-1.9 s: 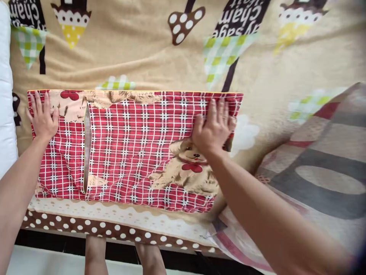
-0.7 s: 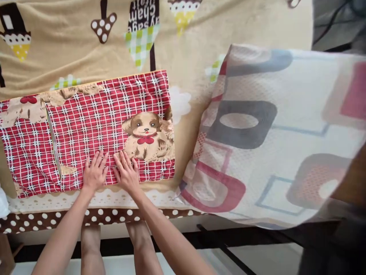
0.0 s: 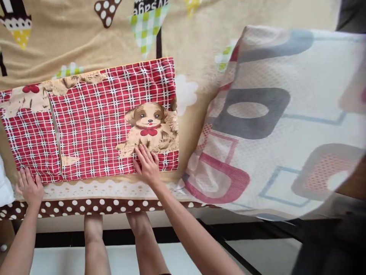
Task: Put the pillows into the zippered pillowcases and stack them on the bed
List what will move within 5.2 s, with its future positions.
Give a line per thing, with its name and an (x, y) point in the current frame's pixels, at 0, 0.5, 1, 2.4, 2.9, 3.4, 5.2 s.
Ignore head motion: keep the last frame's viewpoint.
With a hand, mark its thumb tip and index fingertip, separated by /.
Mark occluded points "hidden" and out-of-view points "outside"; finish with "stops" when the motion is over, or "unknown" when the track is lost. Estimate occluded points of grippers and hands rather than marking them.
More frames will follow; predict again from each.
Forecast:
white pillow with pink and grey squares: (277, 126) (277, 126) (277, 126) hidden hidden outside outside
left hand: (37, 175)/(25, 168) (42, 162)/(32, 153) (44, 162)/(32, 154) unknown
right hand: (134, 160)/(133, 148) (51, 172)/(43, 160) (152, 103)/(161, 84) unknown

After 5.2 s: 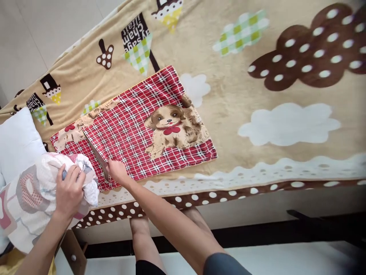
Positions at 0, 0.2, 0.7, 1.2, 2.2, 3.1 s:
red plaid pillowcase with puppy print: hidden (137, 132) (137, 133) (139, 126) (135, 131) (126, 142)
white pillow with pink and grey squares: (43, 197) (52, 191) (53, 192) (53, 185) (58, 182) (67, 181)
left hand: (81, 176)/(87, 175) (97, 161)/(99, 162) (107, 162)/(103, 155) (94, 161)/(92, 152) (101, 174)/(96, 159) (102, 170)/(106, 167)

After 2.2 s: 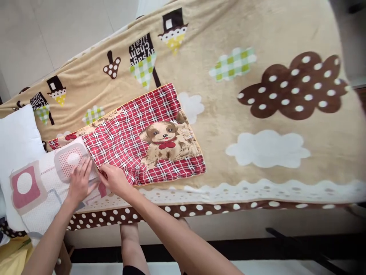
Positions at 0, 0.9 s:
white pillow with pink and grey squares: (54, 182) (62, 181)
left hand: (97, 178)/(94, 163) (98, 174)/(102, 171)

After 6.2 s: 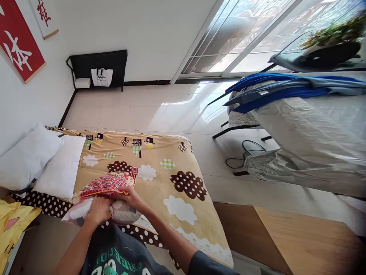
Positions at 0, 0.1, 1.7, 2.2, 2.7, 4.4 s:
red plaid pillowcase with puppy print: (110, 183) (114, 180) (123, 173) (101, 196) (96, 191) (88, 192)
white pillow with pink and grey squares: (103, 209) (107, 204) (113, 193) (117, 194) (119, 192) (101, 203)
left hand: (107, 210)/(113, 202) (108, 207)/(114, 190) (111, 184)/(112, 184) (99, 185)/(97, 184) (95, 178)/(93, 176) (90, 199)/(88, 196)
right hand: (118, 190)/(119, 194) (122, 184)/(119, 188) (103, 202)/(102, 179) (122, 185)/(117, 178) (122, 178)/(118, 176) (97, 205)/(95, 194)

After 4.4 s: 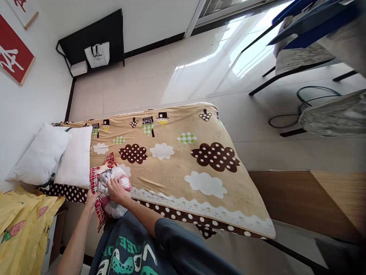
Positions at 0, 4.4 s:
white pillow with pink and grey squares: (114, 191) (129, 176)
left hand: (102, 189)/(101, 185) (132, 203)/(132, 211)
right hand: (111, 193)/(108, 183) (144, 175)/(142, 179)

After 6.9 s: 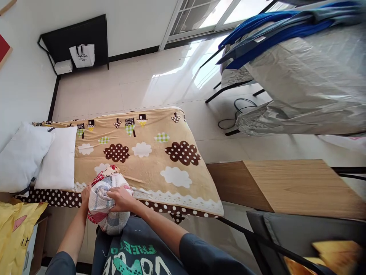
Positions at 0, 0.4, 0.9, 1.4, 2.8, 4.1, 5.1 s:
red plaid pillowcase with puppy print: hidden (104, 167) (90, 174) (88, 172) (105, 162) (107, 155) (65, 152)
white pillow with pink and grey squares: (109, 200) (107, 200) (111, 195) (109, 184) (108, 205) (108, 187) hidden
right hand: (110, 208)/(109, 201) (107, 205)/(106, 197) (104, 186)/(104, 183) (97, 192)/(94, 188) (122, 175)/(123, 171) (128, 169)/(128, 164) (76, 173)/(74, 165)

